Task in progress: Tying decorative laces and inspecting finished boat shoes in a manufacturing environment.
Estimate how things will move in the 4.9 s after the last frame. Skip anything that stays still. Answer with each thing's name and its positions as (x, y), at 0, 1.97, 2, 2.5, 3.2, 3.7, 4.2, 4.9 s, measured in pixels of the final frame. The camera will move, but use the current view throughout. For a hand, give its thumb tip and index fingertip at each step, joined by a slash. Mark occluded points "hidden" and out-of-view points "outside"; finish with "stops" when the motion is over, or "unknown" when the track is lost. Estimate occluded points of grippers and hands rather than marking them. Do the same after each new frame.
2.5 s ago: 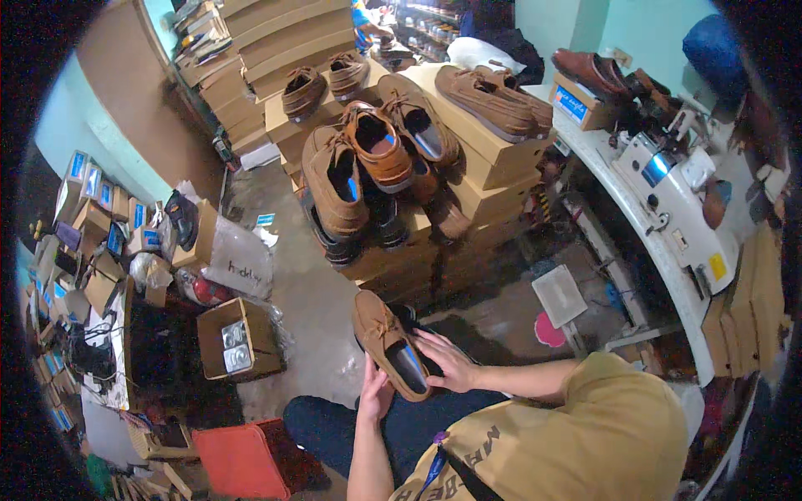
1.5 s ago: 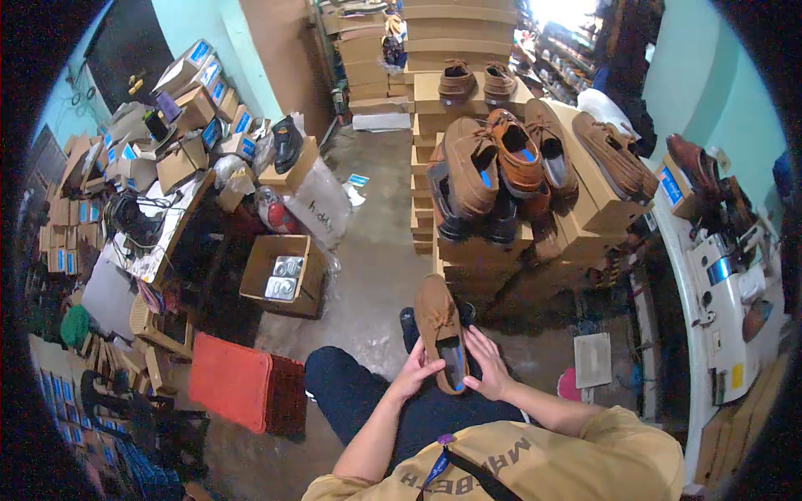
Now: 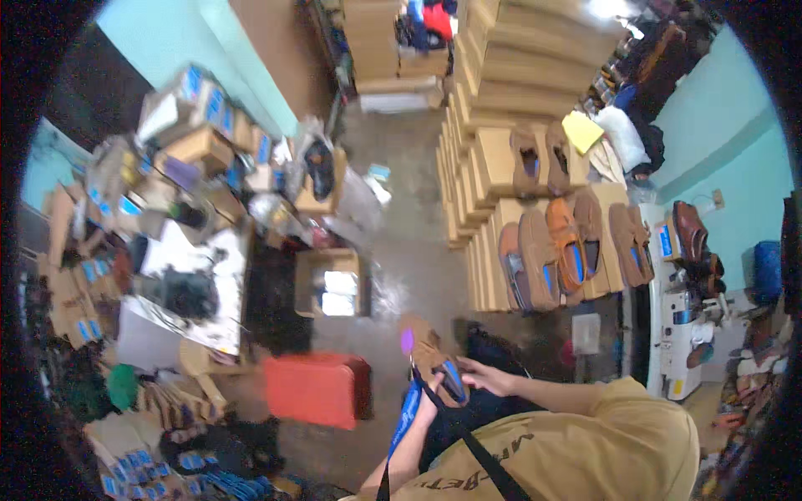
brown suede boat shoe: (434, 361) (550, 278) (550, 275) (539, 266) (549, 337) (576, 263) (505, 244) (507, 250)
left hand: (440, 374)/(429, 361) (513, 21)/(524, 0) (514, 19)/outside (507, 15)/(516, 1) (489, 200)/(498, 200) (559, 289)/(560, 277) (496, 270)/(497, 254) (505, 276)/(500, 269)
right hand: (464, 377)/(456, 360) (522, 303)/(536, 295) (522, 300)/(538, 291) (512, 300)/(534, 286) (522, 357)/(520, 351) (573, 301)/(578, 287) (601, 307)/(601, 298) (617, 266)/(626, 260)

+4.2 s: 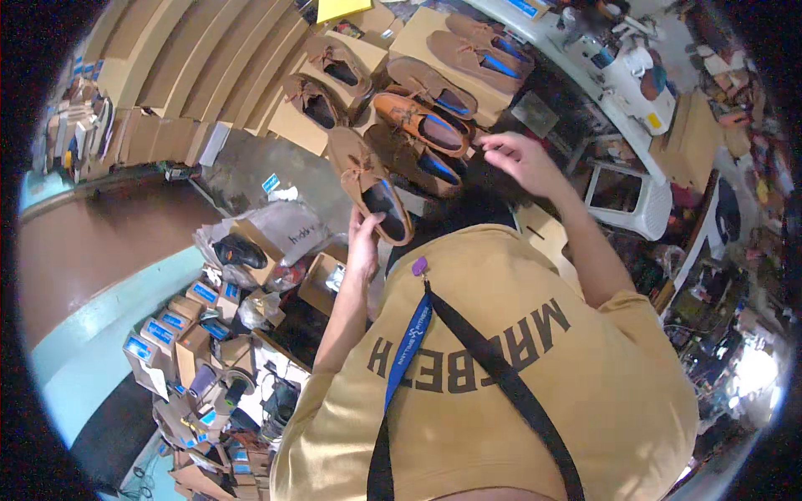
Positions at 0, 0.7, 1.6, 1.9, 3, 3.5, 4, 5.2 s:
brown suede boat shoe: (368, 184) (374, 186) (402, 153) (398, 161) (383, 118) (423, 95) (467, 60) (421, 141)
pair of brown suede boat shoes: (481, 53) (470, 46) (536, 2) (512, 38) (570, 112) (716, 158) (698, 143) (715, 144)
left hand: (380, 214)/(373, 193) (391, 209)/(385, 203) (422, 175)/(415, 171) (425, 181)/(411, 175) (392, 150)/(383, 135) (426, 126)/(414, 106) (474, 84)/(464, 72) (449, 163)/(422, 150)
right hand: (490, 154)/(485, 142) (487, 75)/(493, 59) (546, 18)/(547, 13) (523, 48)/(523, 39) (573, 134)/(577, 130) (711, 166)/(719, 169) (698, 157)/(703, 158) (540, 78)/(536, 75)

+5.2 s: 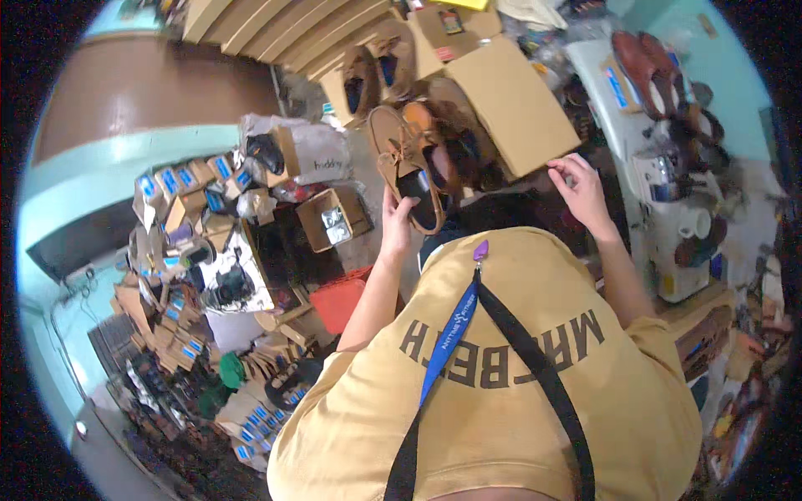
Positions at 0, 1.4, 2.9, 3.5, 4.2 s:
brown suede boat shoe: (405, 168) (335, 167) (331, 155) (338, 158) (349, 170)
brown suede boat shoe: (460, 121) (460, 121) (366, 138) (354, 155) (362, 165)
left hand: (413, 199)/(404, 175) (346, 198)/(341, 174) (328, 191)/(349, 155) (339, 166)/(364, 158) (343, 179)/(368, 174)
right hand: (554, 173)/(554, 167) (486, 192)/(492, 185) (398, 164)/(397, 145) (383, 176)/(380, 153) (398, 183)/(390, 161)

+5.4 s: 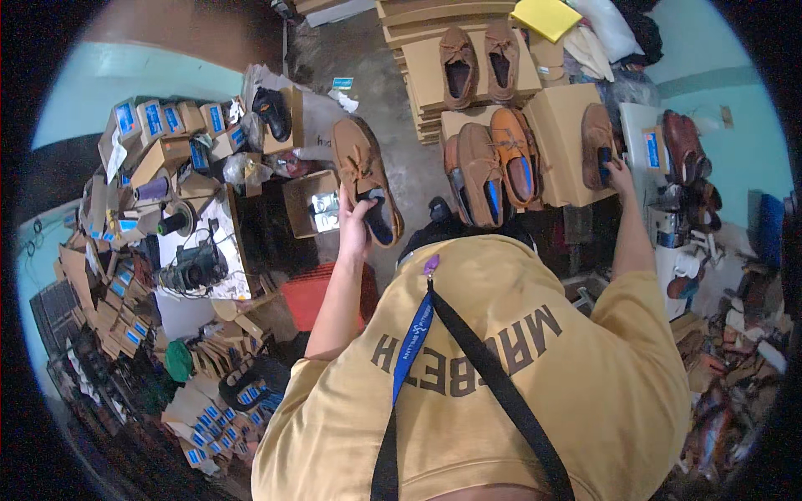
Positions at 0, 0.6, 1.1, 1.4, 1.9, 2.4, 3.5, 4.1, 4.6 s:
brown suede boat shoe: (366, 179) (356, 197) (359, 180) (374, 155) (376, 158) (344, 200) (379, 165) (407, 137) (406, 152)
brown suede boat shoe: (598, 145) (585, 143) (585, 143) (585, 143) (585, 143) (585, 143) (597, 147) (470, 148) (458, 158)
brown suede boat shoe: (457, 66) (443, 65) (442, 79) (426, 124) (410, 163) (427, 64) (425, 71) stops
left hand: (367, 208)/(348, 182) (348, 210)/(361, 198) (354, 174)/(374, 164) (363, 149)/(383, 138) (369, 153)/(391, 144) (336, 192)/(357, 184) (375, 163)/(398, 163) (420, 147)/(431, 141) (419, 172)/(431, 166)
right hand: (595, 153)/(602, 147) (431, 93)/(443, 74) (462, 58)/(462, 61) (467, 80)/(456, 76) (446, 138)/(440, 134) (430, 90)/(433, 89) (576, 160)/(593, 153) (485, 196)/(477, 181) (483, 212)/(475, 197)

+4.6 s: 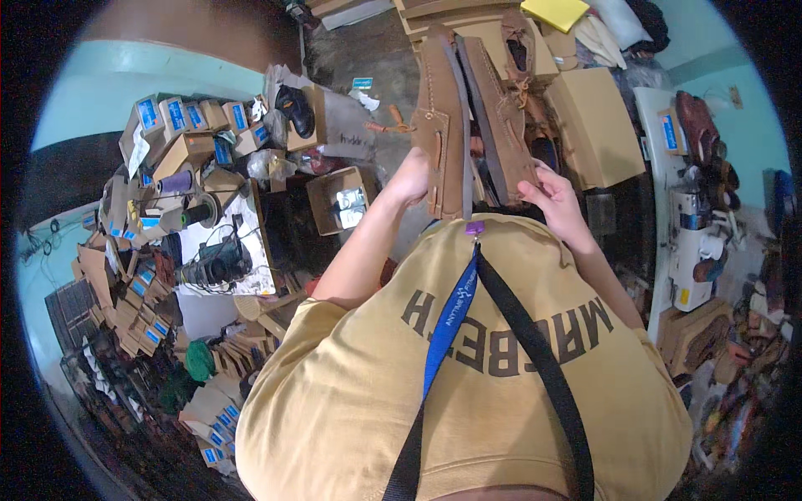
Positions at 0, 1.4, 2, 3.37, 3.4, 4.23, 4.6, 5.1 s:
brown suede boat shoe: (444, 128) (431, 143) (442, 131) (432, 142) (432, 143) (423, 134) (424, 133) (411, 146)
brown suede boat shoe: (499, 121) (493, 135) (511, 128) (520, 149) (525, 150) (617, 114) stops
left hand: (457, 147)/(468, 142) (449, 149)/(457, 145) (444, 149)/(440, 127) (421, 126)/(442, 132) (418, 127)/(439, 133) (399, 118)/(419, 123) (397, 121)/(418, 127) (395, 132)/(417, 137)
right hand: (520, 188)/(511, 174) (513, 205)/(507, 193) (530, 184)/(529, 173) (539, 164)/(536, 151) (554, 160)/(551, 150) (615, 146)/(622, 139) (613, 157)/(617, 147) (528, 64)/(537, 52)

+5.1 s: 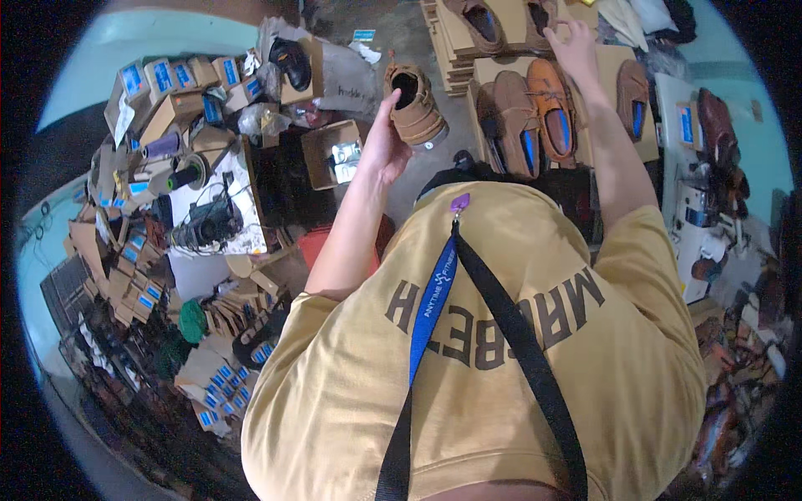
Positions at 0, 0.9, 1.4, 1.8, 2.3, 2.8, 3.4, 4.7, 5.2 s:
brown suede boat shoe: (415, 108) (513, 86) (675, 168) (671, 143) (695, 149) (686, 151) stops
brown suede boat shoe: (633, 99) (633, 99) (633, 99) (633, 99) (633, 99) (621, 85) (591, 68) (603, 67) (587, 80)
brown suede boat shoe: (477, 21) (477, 21) (454, 11) (439, 17) (434, 47) (465, 43) (545, 57) (510, 42) (509, 25)
left hand: (397, 89)/(421, 95) (471, 114)/(457, 95) (460, 31)/(437, 34) (427, 39)/(427, 37) (416, 78)/(416, 65) (459, 85)/(452, 57) (533, 90)/(536, 68) (492, 79)/(471, 39) (523, 73)/(477, 39)
right hand: (548, 30)/(559, 19) (497, 127)/(496, 101) (648, 178)/(641, 178) (631, 149)/(634, 145) (647, 125)/(660, 125) (632, 108)/(637, 93) (582, 90)/(578, 69) (610, 91)/(601, 69) (597, 101)/(586, 73)

